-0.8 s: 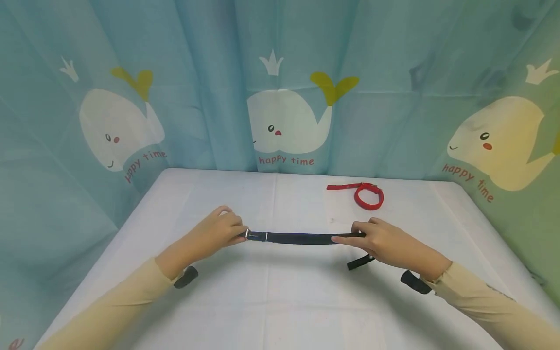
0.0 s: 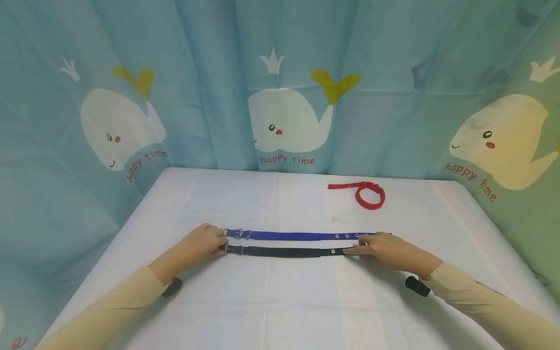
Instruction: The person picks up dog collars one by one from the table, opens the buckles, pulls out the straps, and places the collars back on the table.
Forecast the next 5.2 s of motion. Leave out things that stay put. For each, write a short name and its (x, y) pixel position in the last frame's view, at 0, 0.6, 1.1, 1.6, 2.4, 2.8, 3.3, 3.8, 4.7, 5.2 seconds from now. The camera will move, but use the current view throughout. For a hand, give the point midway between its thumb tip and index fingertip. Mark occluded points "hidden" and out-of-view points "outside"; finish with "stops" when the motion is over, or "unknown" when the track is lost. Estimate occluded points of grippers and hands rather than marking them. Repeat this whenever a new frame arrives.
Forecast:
red dog collar: (367, 194) (367, 194) (367, 194) (368, 195) (362, 196) (357, 197) (346, 201) (339, 213) (339, 224) (334, 222)
left hand: (223, 251) (226, 249) (287, 210) (351, 196) (355, 205) (347, 210) (339, 215) (330, 215) (331, 226) (330, 224)
right hand: (357, 257) (357, 256) (378, 215) (379, 204) (373, 210) (368, 214) (352, 217) (350, 225) (340, 230) (333, 227)

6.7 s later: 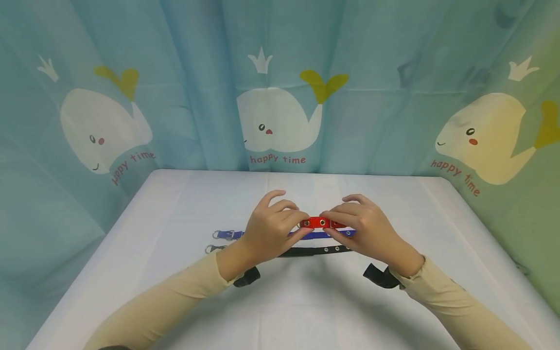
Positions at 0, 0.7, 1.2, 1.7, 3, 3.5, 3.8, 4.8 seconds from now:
red dog collar: (318, 223) (316, 225) (314, 229) (313, 227) (308, 222) stops
left hand: (310, 225) (315, 229) (317, 232) (317, 238) (296, 221) (298, 226) (296, 230) (303, 225)

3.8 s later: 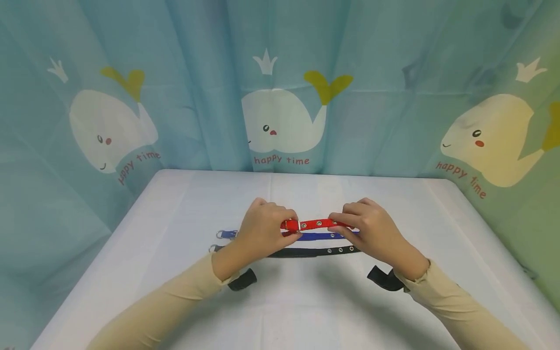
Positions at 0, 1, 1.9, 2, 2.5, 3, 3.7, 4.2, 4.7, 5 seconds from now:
red dog collar: (309, 225) (312, 224) (309, 226) (311, 227) (313, 226) (313, 225) (312, 233) (310, 237) (307, 236) (313, 228)
left hand: (299, 230) (306, 226) (309, 226) (310, 226) (309, 231) (308, 228) (314, 228) (313, 229) (311, 227) (310, 224)

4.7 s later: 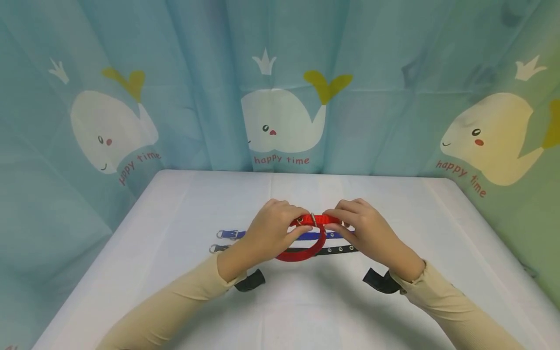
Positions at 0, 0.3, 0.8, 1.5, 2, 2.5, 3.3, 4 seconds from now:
red dog collar: (306, 235) (313, 227) (313, 230) (313, 222) (315, 233) (319, 229) (315, 227) (310, 237)
left hand: (311, 227) (310, 223) (309, 227) (299, 221) (306, 225) (310, 228) (307, 230) (309, 233)
right hand: (325, 224) (326, 223) (317, 229) (325, 223) (318, 231) (316, 228) (324, 231) (312, 234)

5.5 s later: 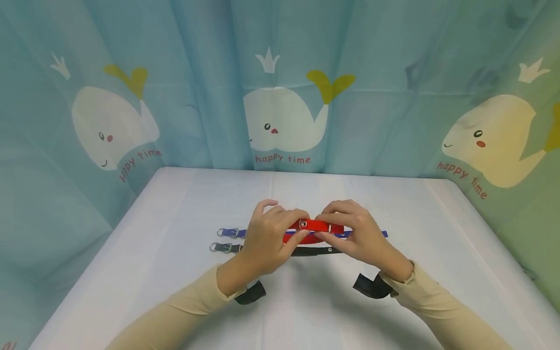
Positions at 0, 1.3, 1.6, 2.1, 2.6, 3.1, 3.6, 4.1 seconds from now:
red dog collar: (312, 231) (311, 234) (308, 231) (310, 230) (318, 234) (317, 244) (315, 229) (306, 210)
left hand: (309, 227) (310, 225) (307, 221) (296, 228) (288, 246) (300, 236) (254, 229) (235, 211)
right hand: (315, 230) (318, 226) (319, 225) (330, 222) (331, 225) (314, 235) (348, 234) (364, 213)

